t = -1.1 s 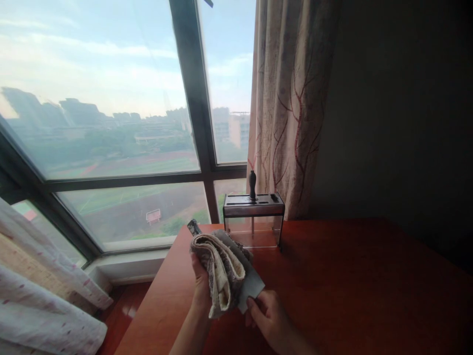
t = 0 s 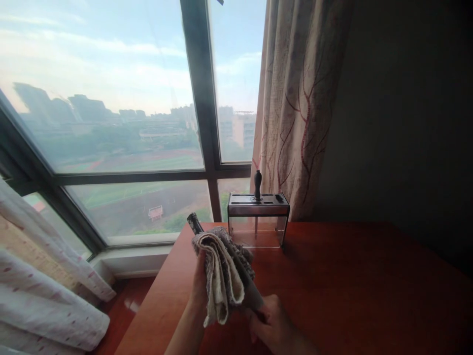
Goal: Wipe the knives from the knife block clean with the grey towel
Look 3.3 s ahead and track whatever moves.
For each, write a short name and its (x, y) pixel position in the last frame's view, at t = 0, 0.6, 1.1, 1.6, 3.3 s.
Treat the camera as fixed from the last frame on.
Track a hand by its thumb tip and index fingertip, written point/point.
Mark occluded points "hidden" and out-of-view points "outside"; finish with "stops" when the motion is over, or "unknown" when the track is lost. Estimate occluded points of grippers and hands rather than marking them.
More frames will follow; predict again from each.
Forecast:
grey towel: (223, 270) (242, 283) (246, 288) (255, 292) (253, 290)
cleaver with black handle: (225, 262) (233, 248) (241, 239) (248, 240) (241, 168)
left hand: (210, 250)/(226, 246) (233, 257)/(240, 254) (242, 261)/(242, 258) (256, 273)/(255, 266) (244, 260)/(253, 261)
right hand: (246, 314)/(253, 338) (252, 305)/(254, 320) (272, 234)/(265, 227) (239, 214)/(238, 201) (228, 129)/(226, 111)

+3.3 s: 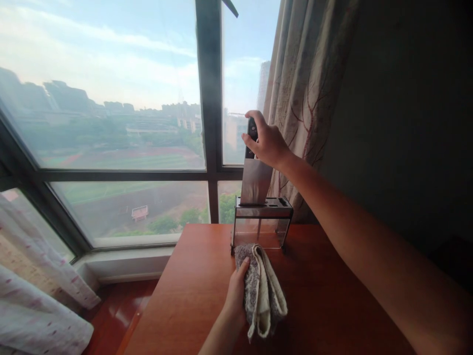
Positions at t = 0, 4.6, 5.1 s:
cleaver with black handle: (255, 172) (248, 211) (248, 211)
honing steel with black handle: hidden (253, 246) (242, 260)
right hand: (246, 136)/(245, 118) (281, 248)/(288, 244) (272, 268)/(268, 276)

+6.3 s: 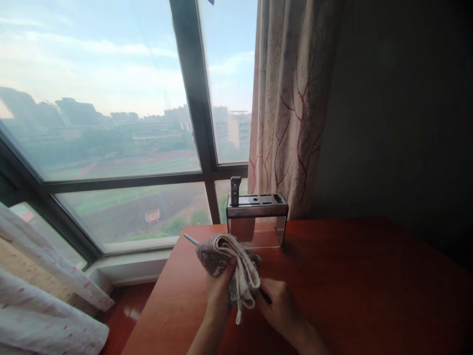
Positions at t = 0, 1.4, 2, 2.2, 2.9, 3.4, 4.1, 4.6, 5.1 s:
grey towel: (231, 269) (211, 260) (231, 271) (236, 274) (237, 273) (235, 273) (216, 263) (237, 272) (231, 270)
honing steel with black handle: (229, 269) (237, 262) (236, 262) (236, 261) (233, 260) (233, 260) (242, 262) (237, 260) (234, 261)
left hand: (235, 260)/(230, 254) (207, 252)/(210, 247) (227, 260)/(231, 259) (239, 263)/(238, 258) (243, 267)/(239, 261) (240, 262)/(238, 257) (216, 253)/(215, 250) (243, 265)/(237, 258) (234, 259)/(231, 254)
right hand: (253, 289)/(253, 296) (271, 275)/(266, 265) (268, 278)/(263, 268) (266, 282)/(258, 269) (262, 271)/(253, 277) (260, 287)/(253, 272) (266, 274)/(265, 269) (264, 272)/(261, 269) (261, 279)/(256, 269)

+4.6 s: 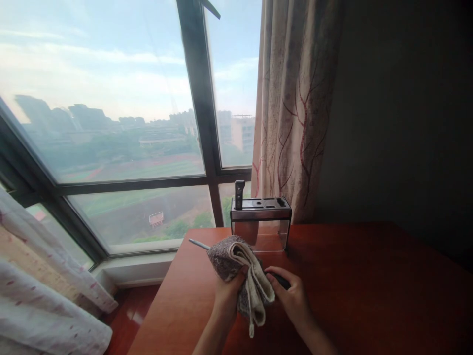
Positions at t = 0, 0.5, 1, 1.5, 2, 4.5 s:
grey towel: (240, 275) (234, 273) (230, 270) (216, 264) (225, 266) (238, 281)
left hand: (247, 268)/(240, 261) (237, 261)/(234, 256) (231, 258)/(229, 255) (217, 253)/(216, 250) (229, 259)/(226, 253) (238, 261)/(238, 259)
right hand: (267, 275)/(264, 273) (264, 283)/(259, 272) (275, 270)/(265, 278) (273, 274)/(268, 267) (281, 265)/(275, 265) (263, 287)/(255, 274)

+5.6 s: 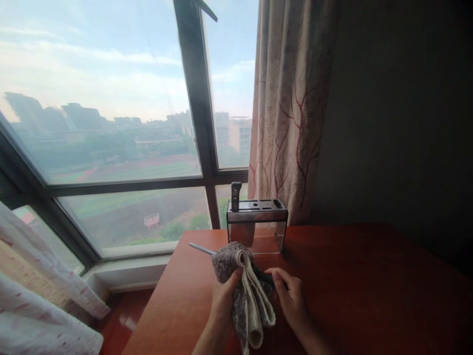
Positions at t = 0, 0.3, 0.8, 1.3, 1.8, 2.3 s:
grey towel: (243, 290) (235, 286) (212, 273) (202, 271) (205, 272) hidden
honing steel with black handle: (239, 266) (232, 265) (236, 264) (245, 262) (251, 261) (250, 261)
left hand: (242, 269)/(237, 261) (232, 263)/(233, 261) (205, 256)/(207, 256) (196, 255)/(195, 256) (199, 258)/(198, 256) unknown
right hand: (273, 275)/(263, 274) (262, 286)/(256, 275) (274, 280)/(265, 269) (286, 268)/(280, 263) (294, 261)/(290, 259) (290, 260)/(287, 269)

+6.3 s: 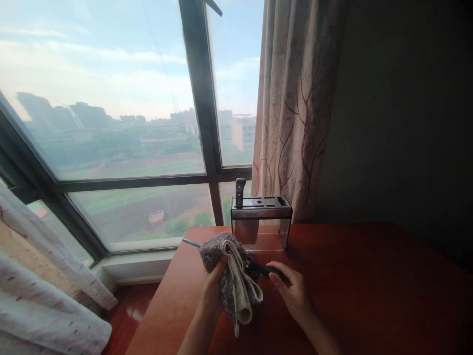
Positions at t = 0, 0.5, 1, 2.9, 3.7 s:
grey towel: (231, 274) (237, 279) (238, 281) (189, 267) (230, 270)
honing steel with black handle: (236, 260) (238, 259) (238, 262) (223, 282) (238, 266)
left hand: (228, 257)/(228, 252) (239, 260)/(237, 255) (237, 259)/(240, 258) (172, 261)/(182, 247) (224, 254)/(233, 252)
right hand: (271, 274)/(267, 268) (268, 279)/(264, 270) (264, 282)/(258, 270) (260, 301)/(253, 292) (268, 283)/(262, 271)

